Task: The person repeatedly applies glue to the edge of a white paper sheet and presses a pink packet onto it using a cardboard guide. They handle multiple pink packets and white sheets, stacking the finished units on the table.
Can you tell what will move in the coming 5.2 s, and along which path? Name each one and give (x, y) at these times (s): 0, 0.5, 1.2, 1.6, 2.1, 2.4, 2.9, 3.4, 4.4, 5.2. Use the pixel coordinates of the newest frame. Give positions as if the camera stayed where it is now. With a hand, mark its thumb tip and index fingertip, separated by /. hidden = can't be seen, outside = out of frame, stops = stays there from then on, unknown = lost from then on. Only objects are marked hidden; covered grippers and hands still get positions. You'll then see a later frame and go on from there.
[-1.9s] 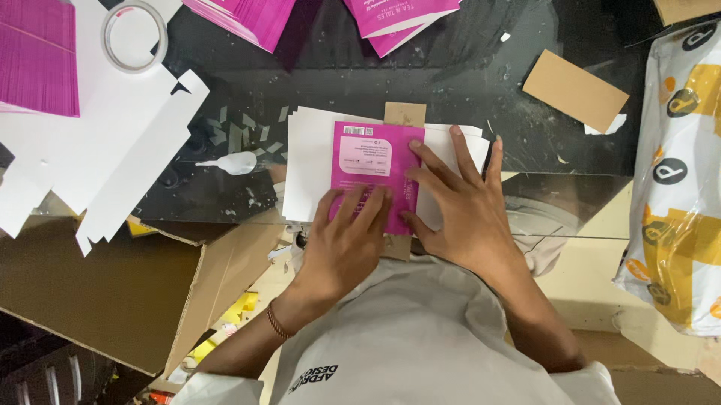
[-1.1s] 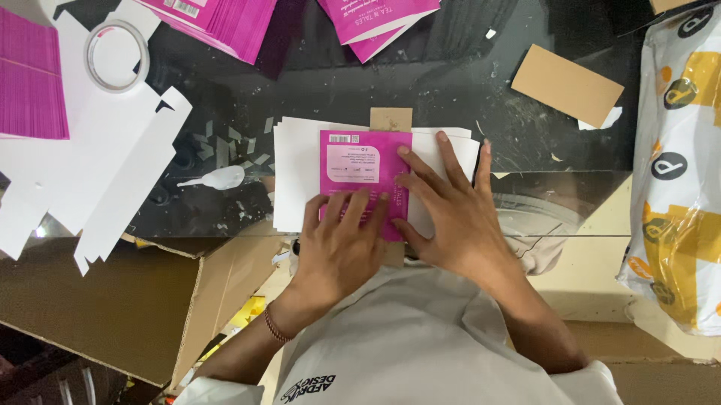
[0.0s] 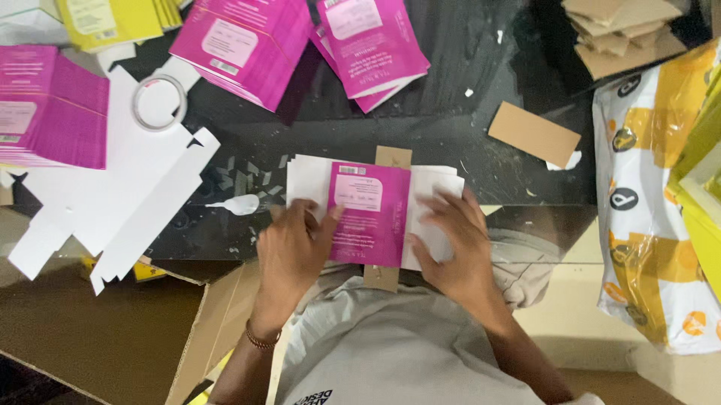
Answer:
brown cardboard guide strip: (388, 218) (398, 222) (424, 193) (421, 192) (420, 196) (421, 200) (448, 274) (456, 241) (353, 201) (356, 204)
pink paper packet, white inside: (368, 214) (377, 220) (407, 189) (405, 188) (403, 189) (405, 191) (384, 130) (383, 33) (390, 33) (390, 33)
left hand: (338, 209)/(314, 208) (357, 225)/(351, 221) (395, 257)/(351, 180) (390, 243)/(412, 219) (392, 241)/(406, 224) (396, 240)/(410, 222) (361, 175)/(375, 152) (369, 71)/(382, 49) (356, 209)/(346, 220) (355, 204)/(344, 227)
right hand: (407, 235)/(417, 223) (389, 289)/(391, 292) (414, 254)/(399, 260) (421, 251)/(418, 271) (425, 249)/(418, 265) (411, 241)/(406, 257) (494, 341)/(486, 320) (479, 299)/(492, 318) (444, 274)/(436, 294) (447, 244)/(444, 210)

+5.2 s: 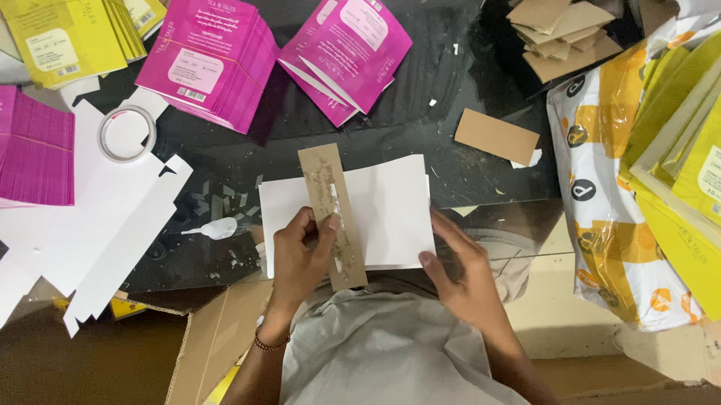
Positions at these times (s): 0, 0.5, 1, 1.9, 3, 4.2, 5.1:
brown cardboard guide strip: (332, 217) (344, 217) (378, 212) stops
small white glue bottle: (219, 228) (219, 228) (219, 228) (219, 228) (216, 228) (331, 253) (330, 246)
pink paper packet, white inside: (348, 220) (325, 221) (330, 219) (330, 218) (331, 221) (332, 217) (332, 214)
left hand: (331, 217)/(323, 241) (338, 216)/(330, 238) (361, 209)/(353, 176) (367, 223)/(376, 202) (224, 232)/(209, 222) (350, 247)/(348, 241) (348, 240)/(347, 236)
right hand: (422, 247)/(417, 215) (381, 241)/(384, 180) (390, 224)/(373, 186) (387, 223)/(374, 188) (391, 238)/(390, 216) (395, 255)/(386, 216) (392, 255)/(388, 214)

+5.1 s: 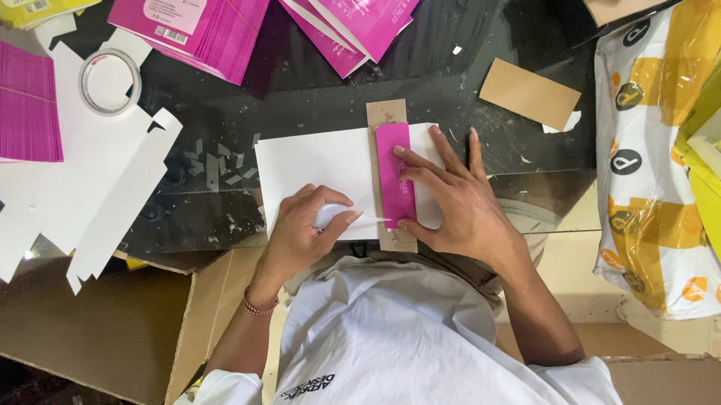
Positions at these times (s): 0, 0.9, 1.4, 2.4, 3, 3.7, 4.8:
small white glue bottle: (335, 216) (329, 167) (328, 146) (255, 153) (226, 180) stops
pink paper packet, white inside: (337, 182) (338, 182) (339, 185) (344, 186) (341, 185) (313, 202) (352, 201)
left hand: (354, 210)/(352, 207) (350, 156)/(345, 153) (348, 137)/(343, 135) (260, 168)/(249, 148) (242, 179)/(204, 156) (255, 254)/(262, 274) (359, 236)/(362, 201)
right hand: (402, 227)/(400, 182) (403, 226)/(400, 179) (403, 226)/(400, 181) (412, 229)/(408, 176) (401, 230)/(405, 184) (374, 244)/(372, 205) (386, 226)/(381, 198)

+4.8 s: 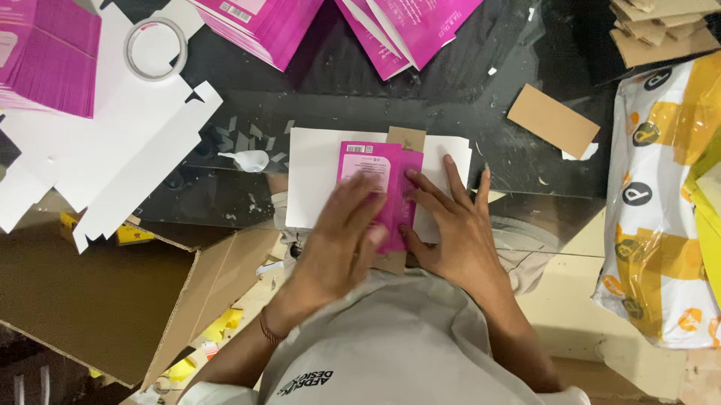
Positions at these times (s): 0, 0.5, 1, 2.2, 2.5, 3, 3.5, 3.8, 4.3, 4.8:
brown cardboard guide strip: (397, 201) (397, 201) (397, 201) (397, 201) (397, 201) (397, 201) (397, 201) (397, 201) (388, 230) (438, 203)
pink paper packet, white inside: (376, 197) (376, 199) (375, 197) (375, 196) (374, 197) (374, 196) (376, 195) (376, 195) (387, 133) outside
left hand: (382, 229)/(386, 199) (383, 210)/(390, 171) (380, 210)/(391, 173) (373, 236)/(392, 214) (366, 269)/(388, 241) (389, 200)/(400, 172) (365, 169)/(351, 141) (367, 202)/(337, 196) (371, 138)/(356, 145) (352, 13)/outside
right hand: (402, 226)/(403, 199) (406, 230)/(406, 199) (406, 227)/(405, 196) (409, 228)/(405, 197) (408, 228)/(406, 199) (408, 228)/(407, 196) (403, 228)/(411, 196) (429, 248)/(439, 275) (403, 286)/(418, 307) (450, 274)/(457, 303)

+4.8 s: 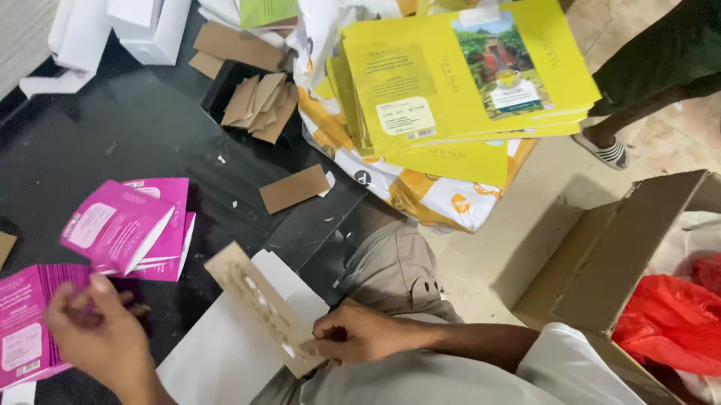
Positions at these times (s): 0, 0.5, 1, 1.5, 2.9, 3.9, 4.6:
brown cardboard guide strip: (266, 309) (197, 331) (209, 330) (219, 329) (216, 322) (276, 295) (276, 295)
pink paper packet, white inside: (117, 227) (93, 243) stops
left hand: (93, 279)/(70, 285) (203, 335)/(212, 340) (210, 335)/(214, 323) (218, 335)/(224, 324) (204, 334)/(220, 353) (267, 317)/(235, 288) outside
right hand: (308, 348)/(336, 357) (287, 311)/(289, 282) (288, 323)/(282, 269) (320, 324)/(293, 311) (289, 301)/(263, 268) (268, 311)/(240, 283) (275, 306)/(241, 286)

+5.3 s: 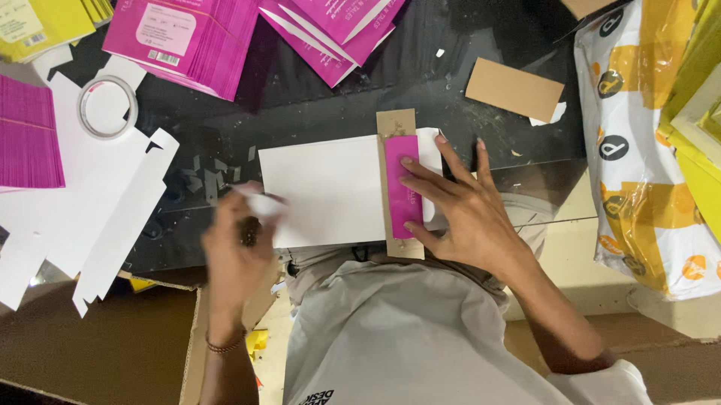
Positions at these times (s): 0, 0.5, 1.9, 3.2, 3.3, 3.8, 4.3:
small white glue bottle: (264, 206) (333, 226) (345, 221) (341, 172) (341, 165) (338, 144) (342, 150)
left hand: (281, 217)/(260, 188) (351, 225)/(347, 212) (365, 217)/(360, 211) (358, 163)/(351, 157) (358, 157)/(350, 152) (355, 133)/(348, 129) (356, 143)/(348, 138)
right hand: (411, 227)/(398, 182) (404, 233)/(404, 176) (405, 229)/(404, 174) (408, 226)/(412, 185) stops

